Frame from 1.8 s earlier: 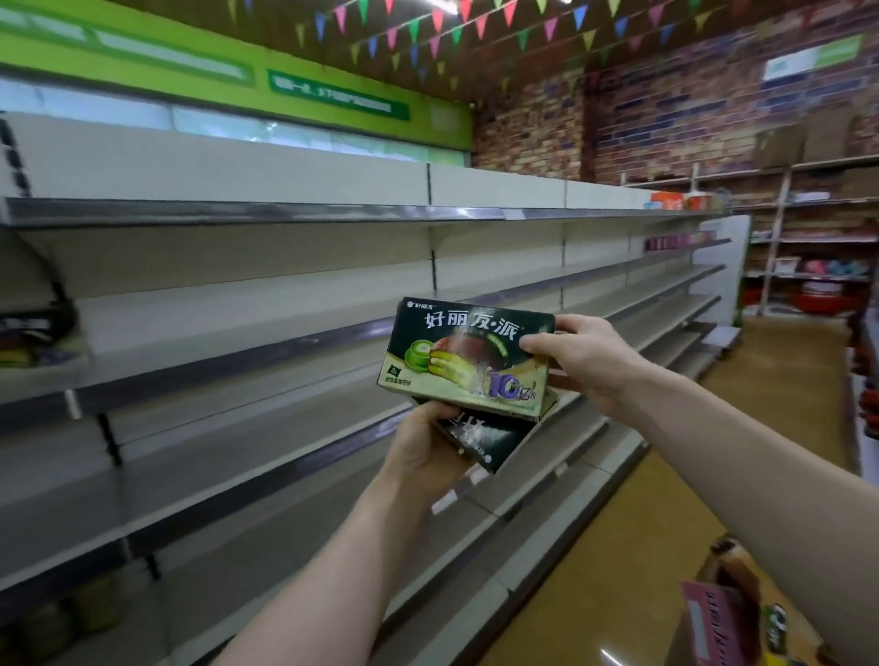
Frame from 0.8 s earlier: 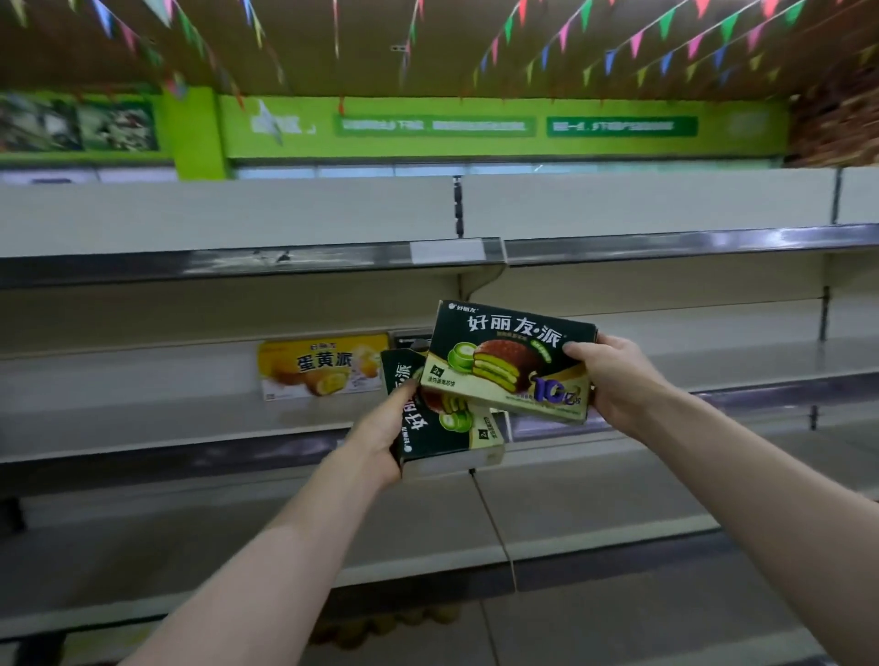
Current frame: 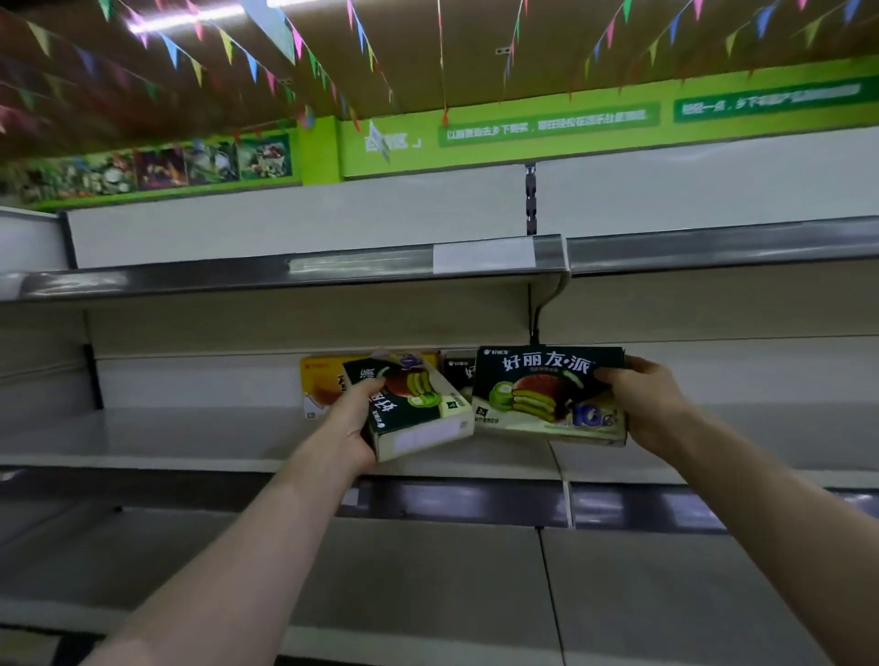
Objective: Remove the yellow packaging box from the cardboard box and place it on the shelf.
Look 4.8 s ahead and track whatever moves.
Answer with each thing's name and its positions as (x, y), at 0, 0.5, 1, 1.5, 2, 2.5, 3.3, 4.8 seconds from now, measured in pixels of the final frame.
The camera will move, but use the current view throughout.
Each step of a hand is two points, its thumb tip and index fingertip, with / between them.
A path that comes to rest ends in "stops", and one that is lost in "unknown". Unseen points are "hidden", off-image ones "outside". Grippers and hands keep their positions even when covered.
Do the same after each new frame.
dark green matcha pie box: (549, 394) (515, 390) (509, 394) (506, 392) (508, 394) hidden hidden hidden
dark green matcha pie box: (409, 405) (430, 387) (429, 385) (429, 384) (444, 385) (492, 393) (502, 402) (495, 395)
left hand: (395, 383)/(406, 392) (420, 372)/(433, 375) (419, 372)/(432, 373) (419, 370)/(429, 371) (429, 367)/(437, 380) (463, 402)/(469, 407) (467, 392)/(447, 366) (483, 405)/(464, 354)
right hand: (595, 377)/(592, 366) (554, 380)/(547, 367) (549, 391)/(548, 371) (538, 382)/(550, 352) (518, 335)/(535, 323) (532, 354)/(539, 370) (544, 419)/(565, 403) (524, 404)/(530, 352)

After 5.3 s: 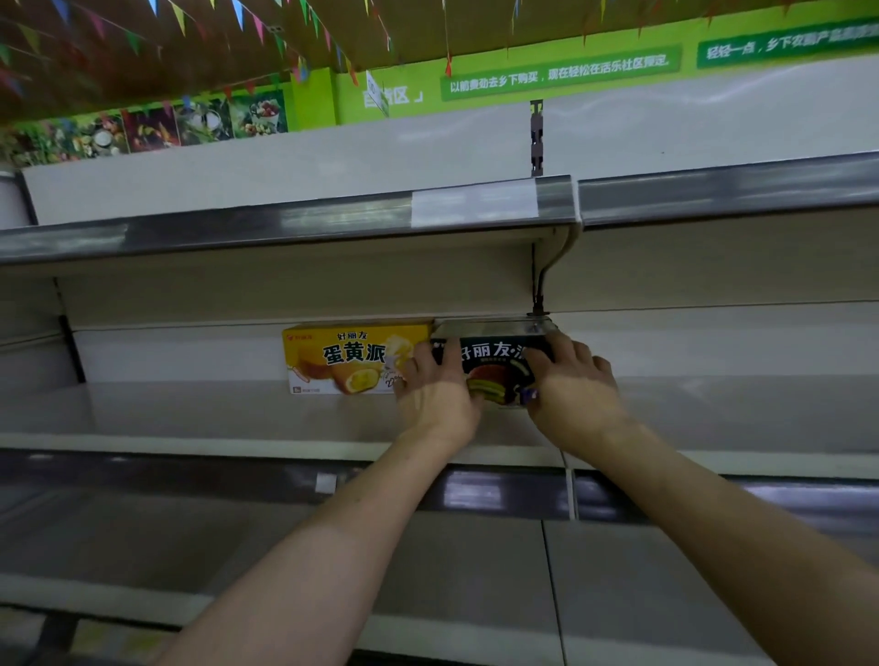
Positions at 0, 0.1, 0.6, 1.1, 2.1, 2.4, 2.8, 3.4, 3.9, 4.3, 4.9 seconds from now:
left hand: (480, 392)/(451, 335) (489, 405)/(465, 354) (596, 472)/(586, 431) unknown
right hand: (527, 394)/(524, 347) (529, 404)/(525, 364) (649, 500)/(660, 467) unknown

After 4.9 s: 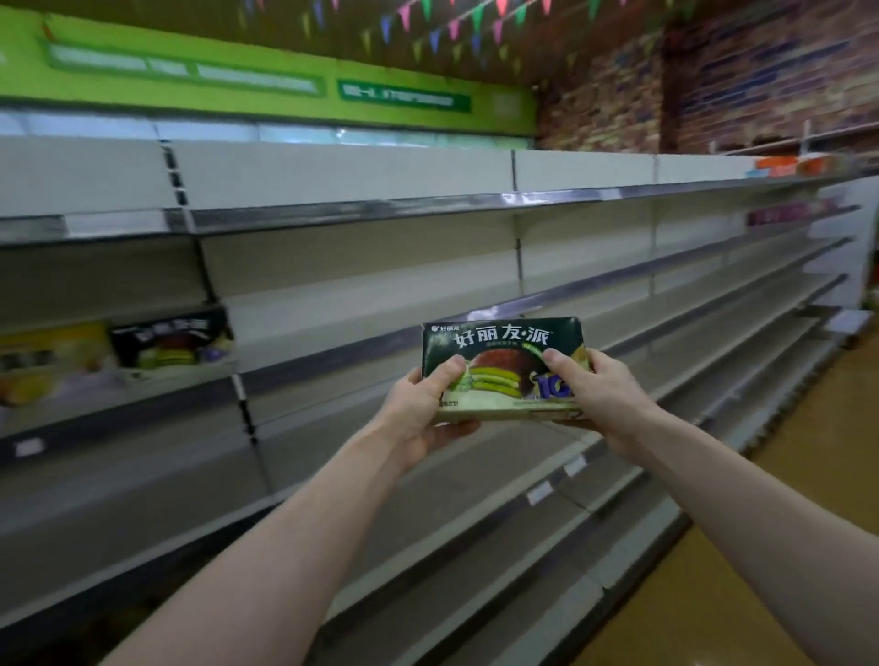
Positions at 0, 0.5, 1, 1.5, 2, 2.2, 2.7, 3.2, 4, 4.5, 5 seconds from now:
dark green matcha pie box: (504, 368) (327, 353) (187, 343) (188, 358) (186, 353) (188, 354) (182, 351) (175, 349) hidden hidden hidden
left hand: (465, 362)/(464, 370) (280, 350)/(279, 353) (140, 353)/(125, 347) (149, 363)/(116, 354) (155, 378)/(109, 335) (147, 380)/(97, 327) (167, 374)/(148, 313) (193, 338)/(164, 312) (553, 513)/(536, 492) outside outside
right hand: (543, 350)/(544, 361) (349, 339)/(354, 341) (209, 329)/(219, 332) (213, 345)/(222, 333) (215, 356)/(225, 320) (216, 357)/(230, 314) (196, 353)/(185, 305) (219, 353)/(221, 335) (588, 542)/(583, 520) outside outside

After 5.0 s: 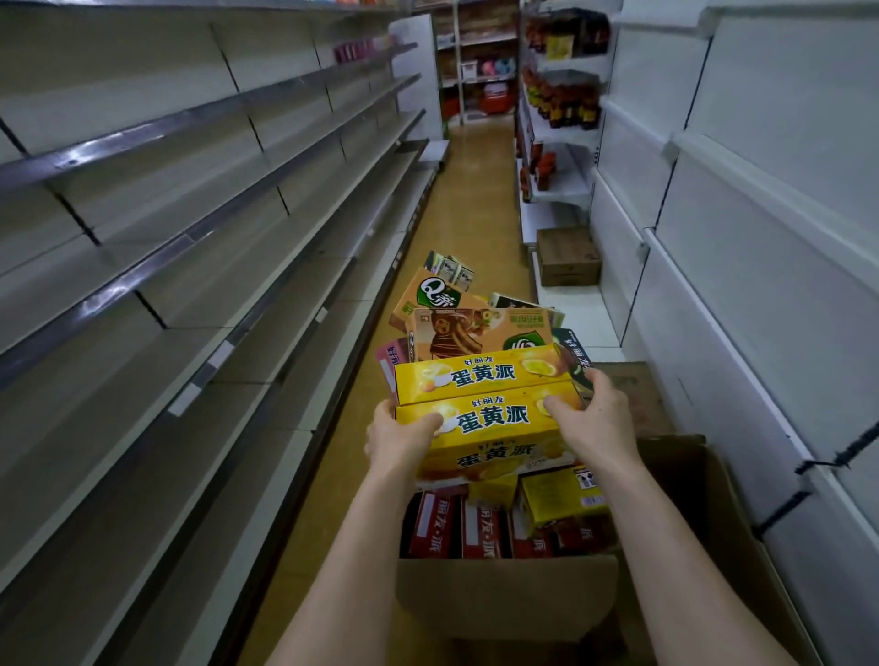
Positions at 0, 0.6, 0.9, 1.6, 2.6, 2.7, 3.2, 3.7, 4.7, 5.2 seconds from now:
yellow egg yolk pie box: (492, 430) (497, 432) (500, 419) (466, 357) outside outside hidden hidden hidden hidden
left hand: (442, 413)/(394, 398) (447, 454)/(411, 380) (450, 442)/(406, 362) (381, 323)/(328, 296) outside outside unknown
right hand: (546, 395)/(581, 367) (539, 397)/(569, 383) (552, 385)/(577, 370) (550, 299)/(543, 334) outside outside unknown

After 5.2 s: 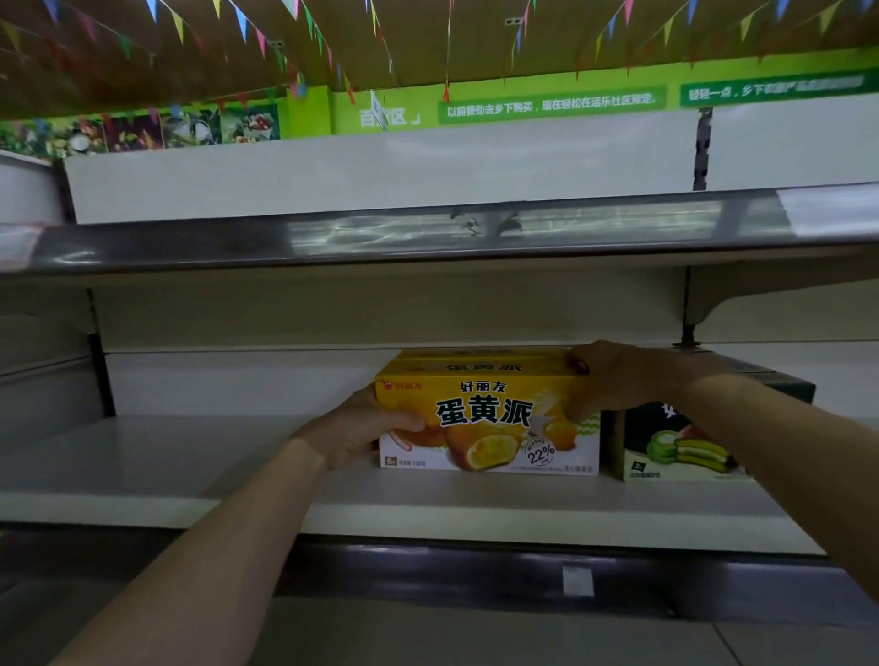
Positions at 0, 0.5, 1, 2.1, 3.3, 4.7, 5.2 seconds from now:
yellow egg yolk pie box: (488, 420) (492, 412) (489, 410) (479, 383) stops
left hand: (426, 432)/(428, 396) (440, 421)/(379, 353) (459, 429)/(463, 343) outside unknown
right hand: (565, 422)/(567, 376) (566, 402)/(561, 370) (528, 416)/(512, 351) outside unknown

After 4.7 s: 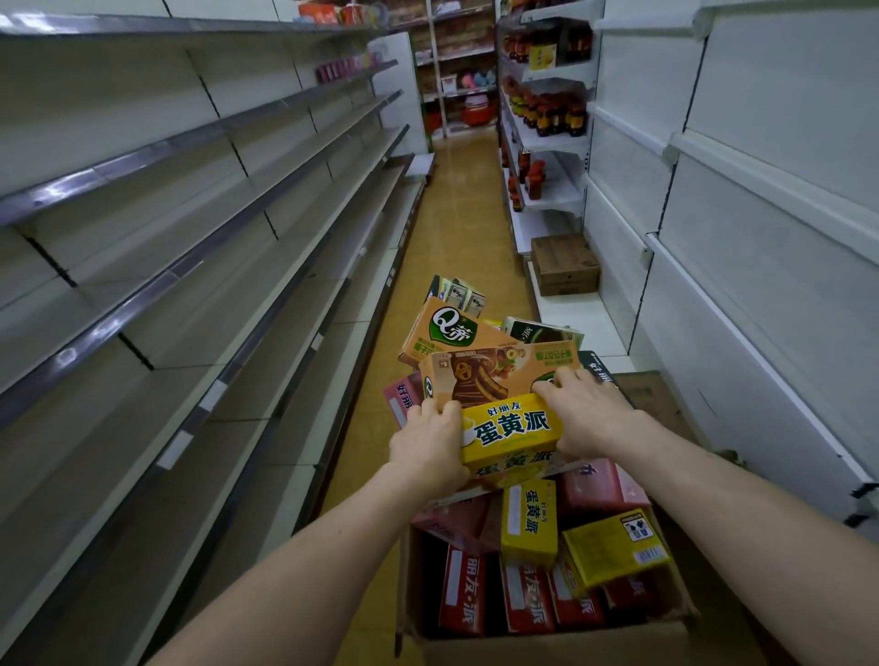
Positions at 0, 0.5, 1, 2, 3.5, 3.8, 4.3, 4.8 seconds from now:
yellow egg yolk pie box: (505, 438) (501, 441) (374, 422) hidden hidden hidden hidden hidden
left hand: (471, 468)/(456, 409) (463, 468)/(445, 396) (330, 436)/(314, 356) unknown
right hand: (555, 444)/(535, 382) (550, 451)/(521, 372) (439, 404)/(422, 326) unknown

